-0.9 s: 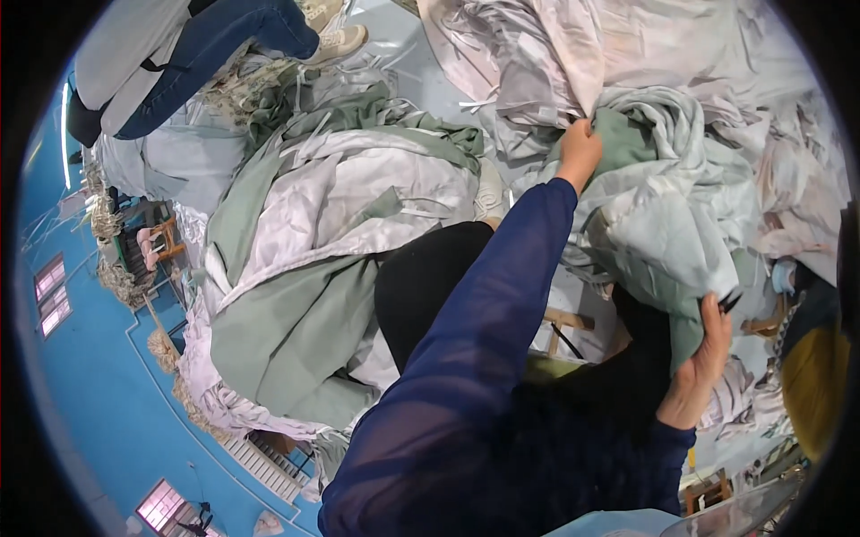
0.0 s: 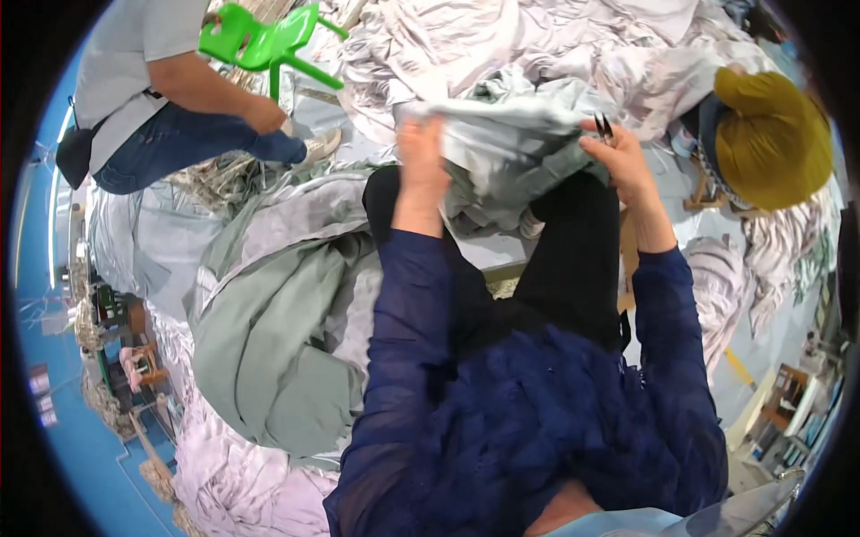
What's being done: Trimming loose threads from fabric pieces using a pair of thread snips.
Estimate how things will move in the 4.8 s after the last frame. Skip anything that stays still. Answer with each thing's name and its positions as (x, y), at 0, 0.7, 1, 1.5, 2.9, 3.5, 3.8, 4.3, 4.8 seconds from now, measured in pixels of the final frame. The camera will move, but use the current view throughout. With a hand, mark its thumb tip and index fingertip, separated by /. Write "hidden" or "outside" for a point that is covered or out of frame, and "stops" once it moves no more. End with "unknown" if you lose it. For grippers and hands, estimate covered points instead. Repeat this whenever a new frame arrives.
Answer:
green and white patterned fabric piece: (508, 150) (510, 296) (509, 209) (504, 199) (527, 205) (513, 210) (501, 206) (481, 205) (491, 187)
black thread snips: (603, 129) (806, 223) (657, 162) (623, 178) (627, 211) (622, 205) (604, 193) (522, 212) (601, 201)
left hand: (442, 119)/(438, 115) (159, 307)/(173, 297) (362, 229)/(351, 231) (403, 214)/(390, 193) (379, 242)/(380, 240) (384, 278)/(388, 268) (399, 278)/(401, 267) (412, 252)/(410, 244) (403, 219)/(399, 199)
right hand: (580, 140)/(579, 130) (778, 197)/(770, 187) (639, 165)/(637, 164) (612, 174)/(616, 165) (622, 206)/(626, 202) (616, 203)/(617, 191) (592, 193)/(597, 170) (522, 231)/(515, 190) (585, 203)/(586, 192)

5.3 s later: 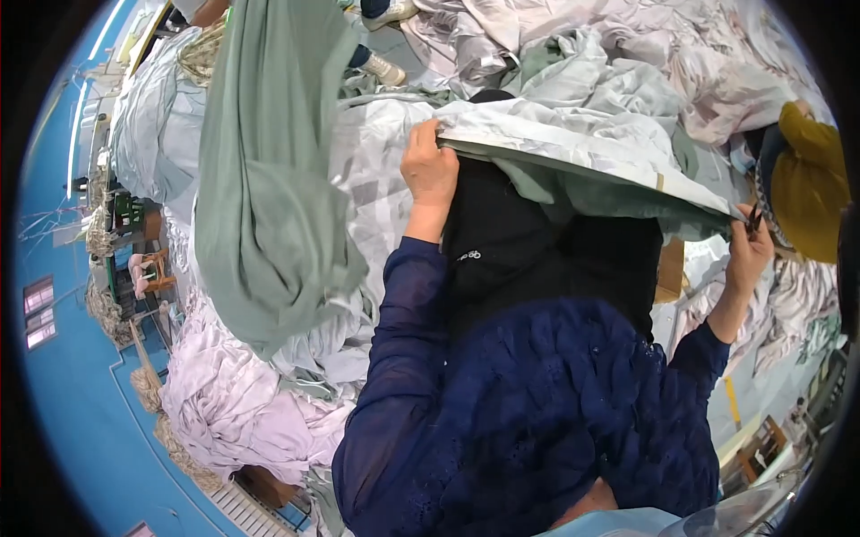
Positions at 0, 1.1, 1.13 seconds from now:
green and white patterned fabric piece: (591, 145) (571, 136) (567, 139)
black thread snips: (754, 220) (686, 162) (671, 162)
right hand: (738, 217)/(740, 204) (665, 153)/(678, 136) (649, 154)/(666, 129)

